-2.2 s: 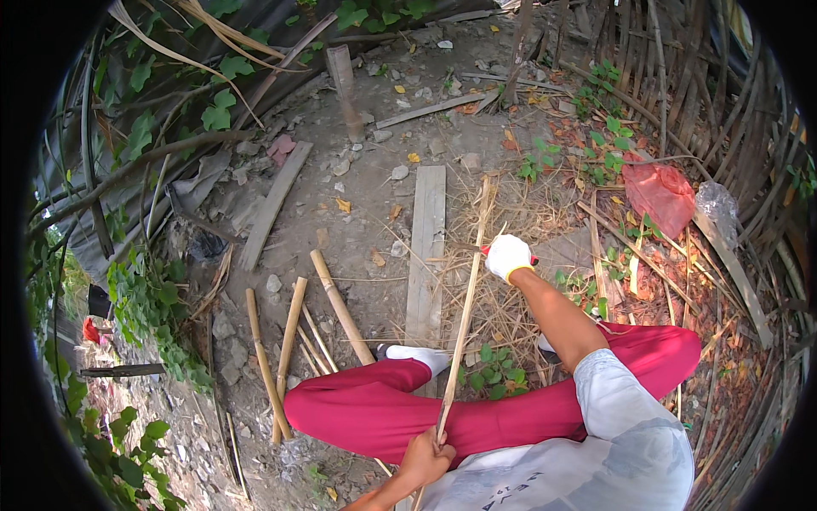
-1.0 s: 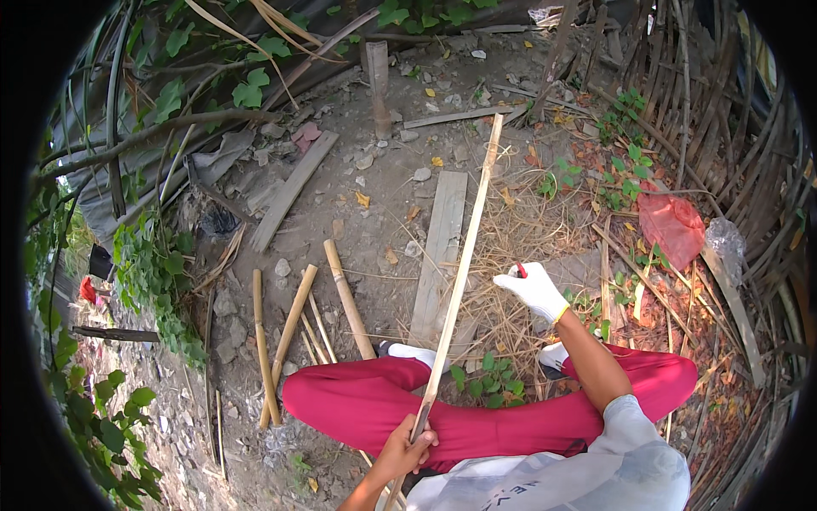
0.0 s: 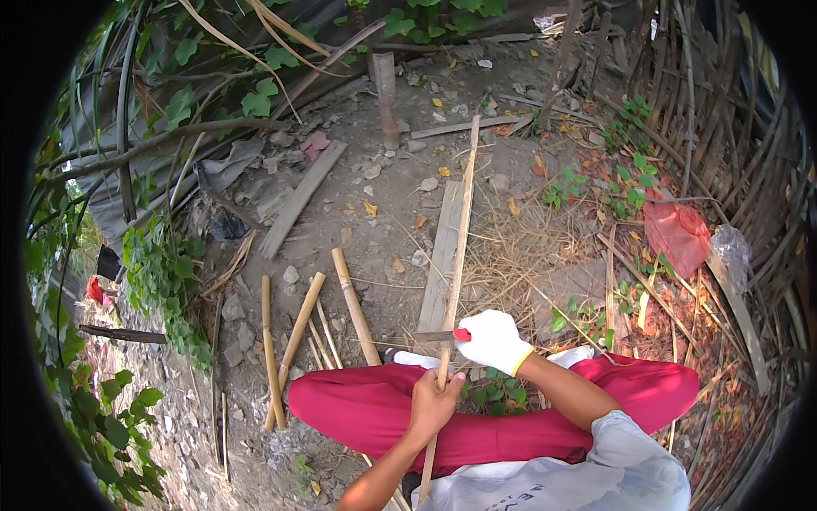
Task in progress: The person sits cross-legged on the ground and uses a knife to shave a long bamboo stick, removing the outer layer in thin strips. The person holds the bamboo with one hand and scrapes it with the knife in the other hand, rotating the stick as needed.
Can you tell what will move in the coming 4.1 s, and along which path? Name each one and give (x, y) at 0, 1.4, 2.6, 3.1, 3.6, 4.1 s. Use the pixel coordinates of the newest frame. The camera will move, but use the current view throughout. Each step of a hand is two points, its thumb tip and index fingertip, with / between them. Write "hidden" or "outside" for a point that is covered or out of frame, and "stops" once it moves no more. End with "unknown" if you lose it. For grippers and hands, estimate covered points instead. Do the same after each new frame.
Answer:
long flat bamboo strip: (451, 319) (433, 333) (456, 344) (447, 342) (477, 339) (502, 328)
red-handled knife: (460, 336) (445, 338) (471, 300) (466, 280) (514, 240) (559, 213)
left hand: (460, 373)/(449, 383) (440, 386)/(434, 380) (455, 399)/(448, 394) (438, 417)/(431, 412) (457, 422)/(452, 417) (452, 431)/(447, 425)
right hand: (460, 338)/(471, 339) (454, 342)/(461, 340) (479, 302)/(484, 302) (475, 279)/(478, 279) (522, 238)/(526, 240) (556, 223)/(562, 226)

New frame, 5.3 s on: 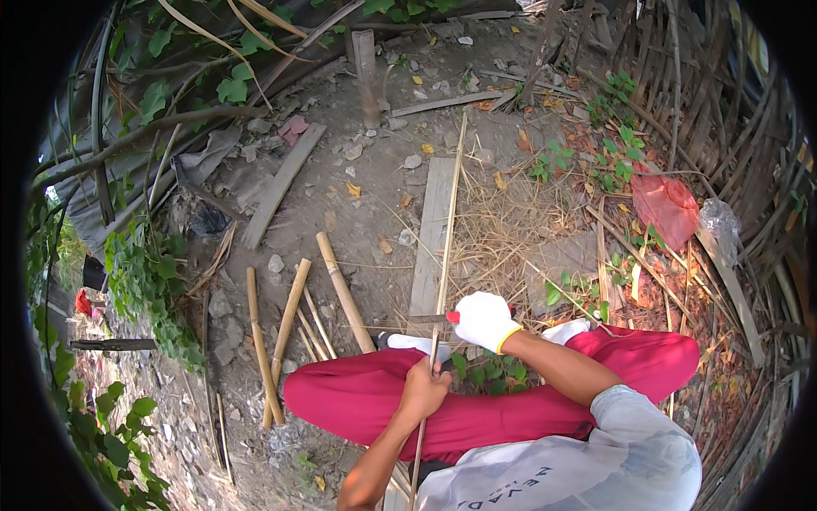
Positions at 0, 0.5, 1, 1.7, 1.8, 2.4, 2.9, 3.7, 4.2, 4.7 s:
long flat bamboo strip: (440, 307) (458, 331) (456, 327) (457, 316) (448, 316) (440, 312) (444, 325) (456, 322) (431, 303) (429, 300)
red-handled knife: (453, 317) (472, 275) (481, 236) (496, 239) (478, 280) (454, 314) (458, 289) (496, 234) (476, 301) (464, 314)
left hand: (446, 374)/(436, 373) (455, 401)/(448, 398) (439, 440)/(433, 435) (430, 433)/(420, 435) (439, 403)/(429, 405) (447, 375)/(440, 371) (449, 393)/(444, 389) (432, 440)/(422, 440) (435, 377)/(426, 377) (435, 377)/(427, 378)
right hand: (458, 320)/(468, 320) (478, 281)/(483, 280) (490, 235)/(494, 237) (491, 261)/(507, 264) (466, 297)/(489, 293) (462, 318)/(470, 316) (469, 288)/(475, 285) (484, 250)/(494, 258) (462, 314)/(483, 314) (454, 326)/(470, 326)

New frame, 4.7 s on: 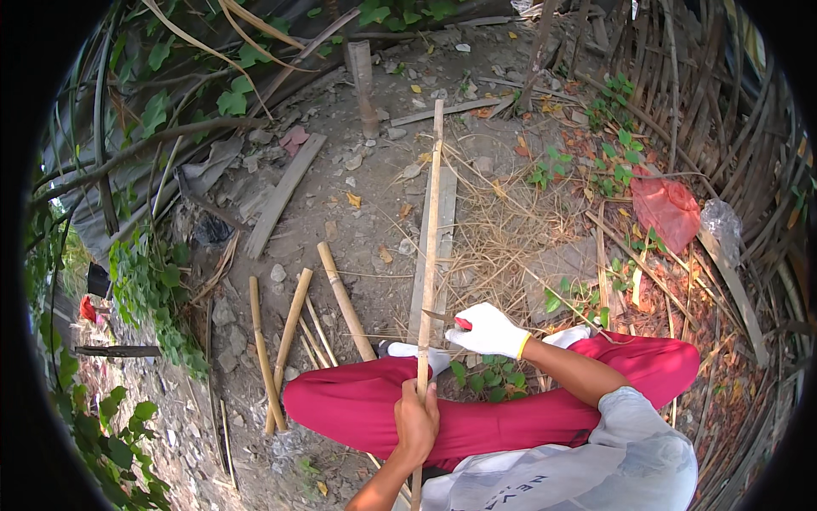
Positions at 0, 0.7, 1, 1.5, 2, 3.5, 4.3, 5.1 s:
long flat bamboo strip: (426, 309) (431, 320) (421, 321) (417, 324) (441, 338) (448, 316) (435, 311) (453, 336)
red-handled knife: (461, 323) (444, 332) (436, 331) (428, 319) (454, 274) (489, 271) (461, 309) (465, 285)
left hand: (433, 385)/(424, 386) (438, 393)/(432, 391) (432, 393)/(427, 389) (429, 392)/(423, 387) (444, 419)/(438, 413) (445, 399)/(451, 399) (455, 382)/(437, 396) (457, 404)/(445, 404)
right hand: (451, 334)/(468, 335) (454, 333)/(461, 331) (445, 330)/(452, 327) (439, 320)/(445, 317) (464, 277)/(469, 277) (468, 271)/(475, 290) (456, 320)/(470, 315) (474, 287)/(480, 286)

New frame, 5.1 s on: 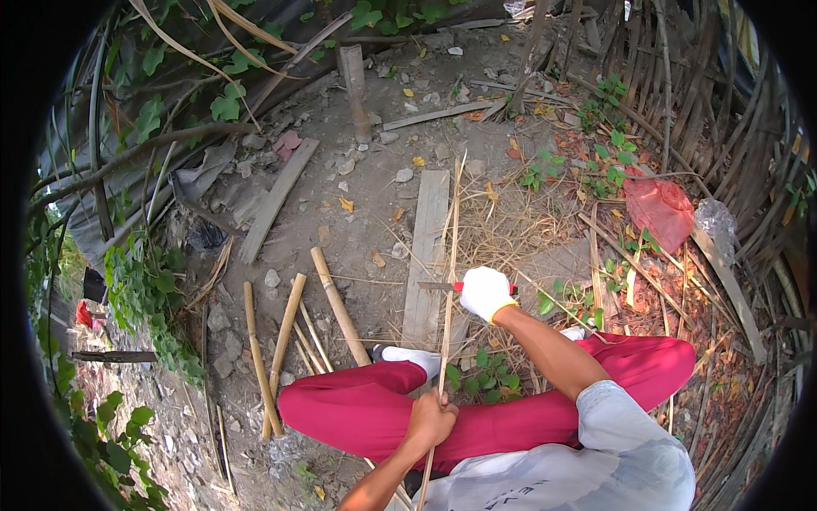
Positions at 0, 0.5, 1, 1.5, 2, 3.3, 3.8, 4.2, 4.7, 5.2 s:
long flat bamboo strip: (447, 339) (448, 344) (449, 342) (454, 326) (411, 326) (446, 337) (414, 341) (434, 348) (450, 345) (435, 328)
red-handled knife: (458, 287) (472, 254) (483, 242) (508, 225) (459, 284) (458, 292) (424, 288) (458, 255) (484, 246) (475, 264)
left hand: (452, 406)/(441, 406) (436, 465)/(425, 463) (417, 482)/(417, 475) (398, 463)/(392, 461) (417, 440)/(401, 449) (450, 422)/(441, 422) (427, 434)/(418, 433) (430, 462)/(420, 460) (418, 478)/(418, 471) (413, 456)/(402, 459)
right hand: (468, 289)/(474, 288) (481, 256)/(485, 257) (482, 252)/(488, 257) (493, 233)/(503, 235) (451, 294)/(468, 293) (467, 294)/(473, 293) (435, 288)/(441, 288) (471, 254)/(477, 255) (486, 260)/(492, 261) (466, 282)/(483, 282)

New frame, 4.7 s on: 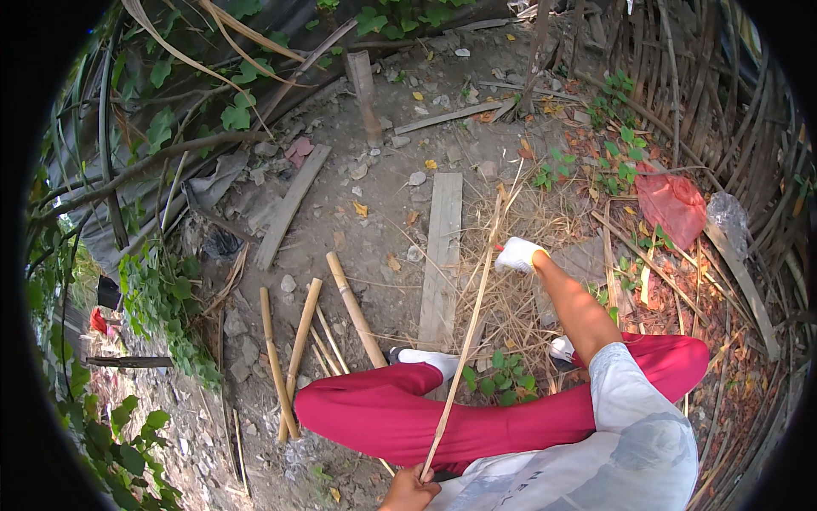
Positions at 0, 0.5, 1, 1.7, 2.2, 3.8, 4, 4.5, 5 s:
long flat bamboo strip: (466, 347) (451, 331) (436, 324) (441, 319) (441, 326) (464, 343) (475, 328) (437, 323) (433, 315)
red-handled knife: (499, 248) (490, 266) (474, 312) (461, 339) (457, 332) (497, 235) (517, 229) (499, 278) (462, 333)
left hand: (431, 479)/(432, 473) (427, 457)/(416, 460) (439, 413)/(433, 419) (460, 398)/(448, 410) (453, 397)/(446, 394) (434, 464)/(429, 464) (437, 457)/(427, 459) (436, 424)/(429, 429) (438, 401)/(434, 399)
right hand: (501, 262)/(507, 263) (482, 285)/(498, 284) (463, 325)/(480, 323) (461, 348)/(472, 345) (467, 334)/(474, 332) (494, 249)/(494, 253) (495, 245)/(509, 248) (477, 295)/(500, 299) (454, 343)/(470, 338)

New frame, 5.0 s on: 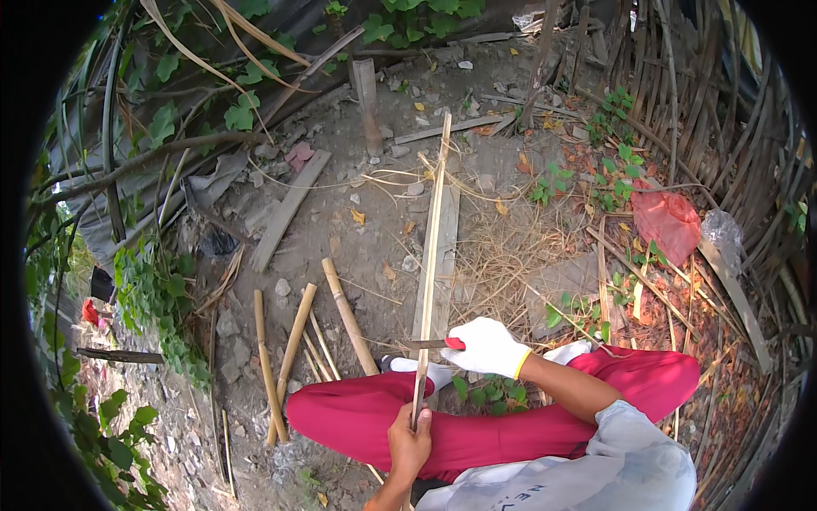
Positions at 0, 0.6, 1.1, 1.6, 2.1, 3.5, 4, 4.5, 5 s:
long flat bamboo strip: (425, 326) (436, 321) (440, 326) (415, 339) (407, 343) (416, 345) (408, 345) (436, 354) (470, 354)
red-handled knife: (453, 344) (447, 358) (446, 358) (424, 348) (417, 343) (426, 328) (417, 320) (449, 283) (510, 240)
left hand: (428, 411)/(424, 408) (433, 406)/(430, 403) (435, 400)/(441, 404) (418, 392)/(428, 397) (414, 391)/(426, 397) (415, 387)/(427, 395) (408, 381)/(421, 390) (428, 398)/(437, 407) (434, 449)/(442, 454)
right hand: (445, 354)/(460, 349) (454, 362)/(462, 358) (455, 359)/(462, 357) (433, 346)/(439, 345) (425, 340)/(432, 339) (436, 330)/(442, 328) (426, 321)/(432, 319) (455, 285)/(460, 286) (507, 245)/(516, 248)

